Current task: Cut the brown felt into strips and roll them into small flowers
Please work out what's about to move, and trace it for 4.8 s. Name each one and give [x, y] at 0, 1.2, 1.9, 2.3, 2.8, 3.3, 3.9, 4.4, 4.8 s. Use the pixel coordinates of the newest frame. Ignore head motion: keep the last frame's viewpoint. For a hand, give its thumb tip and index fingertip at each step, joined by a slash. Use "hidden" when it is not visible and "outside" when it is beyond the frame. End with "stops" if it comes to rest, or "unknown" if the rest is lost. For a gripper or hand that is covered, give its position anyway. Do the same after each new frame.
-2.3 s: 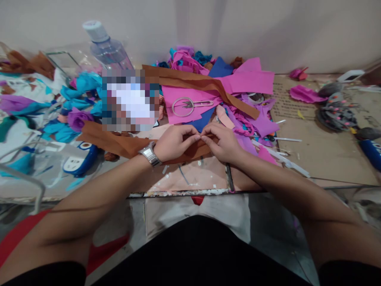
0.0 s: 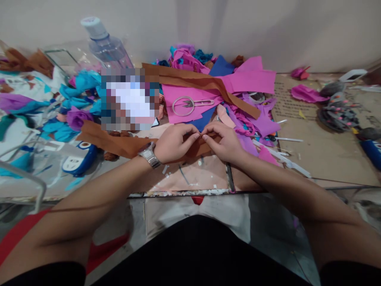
long brown felt strip: [135, 145] [134, 147] [134, 144] [133, 143] [131, 142] [131, 141] [131, 141] [131, 141] [128, 140]
left hand: [199, 135]/[198, 138] [200, 137]/[198, 137] [200, 138]/[200, 139] [196, 134]/[196, 137] [190, 133]/[194, 131] [198, 142]/[198, 145] [193, 141]/[201, 140] [193, 141]/[199, 142] [181, 130]/[186, 130]

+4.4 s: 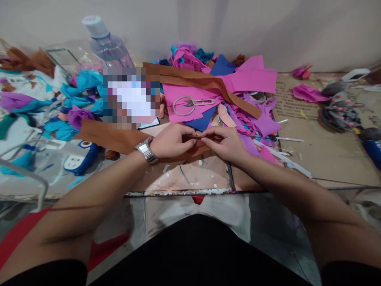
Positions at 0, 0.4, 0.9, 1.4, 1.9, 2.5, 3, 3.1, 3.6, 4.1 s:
left hand: [194, 141]/[199, 142] [182, 129]/[186, 130] [195, 142]/[195, 142] [196, 142]/[195, 144] [200, 141]/[196, 144] [189, 137]/[196, 138] [182, 132]/[187, 130] [187, 136]/[192, 133] [186, 133]/[193, 133] [195, 137]/[192, 141]

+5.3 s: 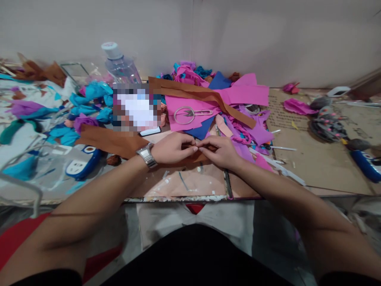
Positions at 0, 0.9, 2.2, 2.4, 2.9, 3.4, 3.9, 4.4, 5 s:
left hand: [196, 150]/[193, 153] [185, 144]/[193, 145] [197, 146]/[196, 149] [197, 145]/[195, 148] [198, 145]/[196, 148] [195, 148]/[195, 150] [194, 143]/[196, 146] stops

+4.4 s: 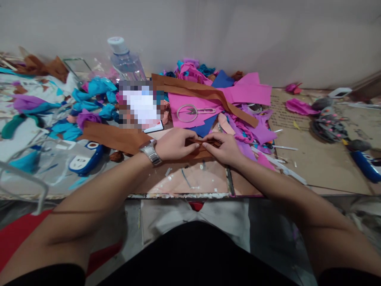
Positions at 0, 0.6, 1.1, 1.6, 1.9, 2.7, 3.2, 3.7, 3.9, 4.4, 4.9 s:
left hand: [198, 145]/[196, 146] [198, 142]/[199, 145] [189, 126]/[188, 129] [200, 145]/[200, 145] [199, 148]/[198, 149] [189, 138]/[201, 138] [186, 135]/[196, 135] [184, 131]/[189, 132] [198, 146]/[201, 142] [195, 146]/[199, 149] [200, 144]/[196, 148]

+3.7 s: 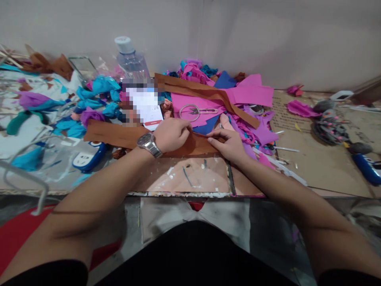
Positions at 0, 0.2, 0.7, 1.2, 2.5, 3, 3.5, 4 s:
long brown felt strip: [135, 137] [138, 139] [138, 139] [139, 139] [140, 141] [140, 142] stops
left hand: [186, 131]/[191, 132] [200, 146]/[202, 142] [197, 146]/[200, 148] [202, 143]/[197, 148] [203, 141]/[201, 145] stops
right hand: [209, 139]/[207, 137] [205, 143]/[203, 141] [204, 145]/[201, 144] [204, 145]/[202, 143] [206, 143]/[203, 142] stops

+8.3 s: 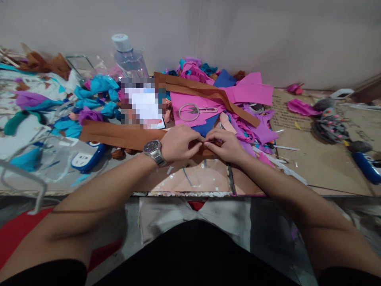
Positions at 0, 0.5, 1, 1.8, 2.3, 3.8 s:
left hand: [200, 144]/[202, 143] [202, 142]/[202, 143] [201, 143]/[202, 143] [203, 141]/[201, 142] [197, 140]/[198, 140] [200, 144]/[196, 149]

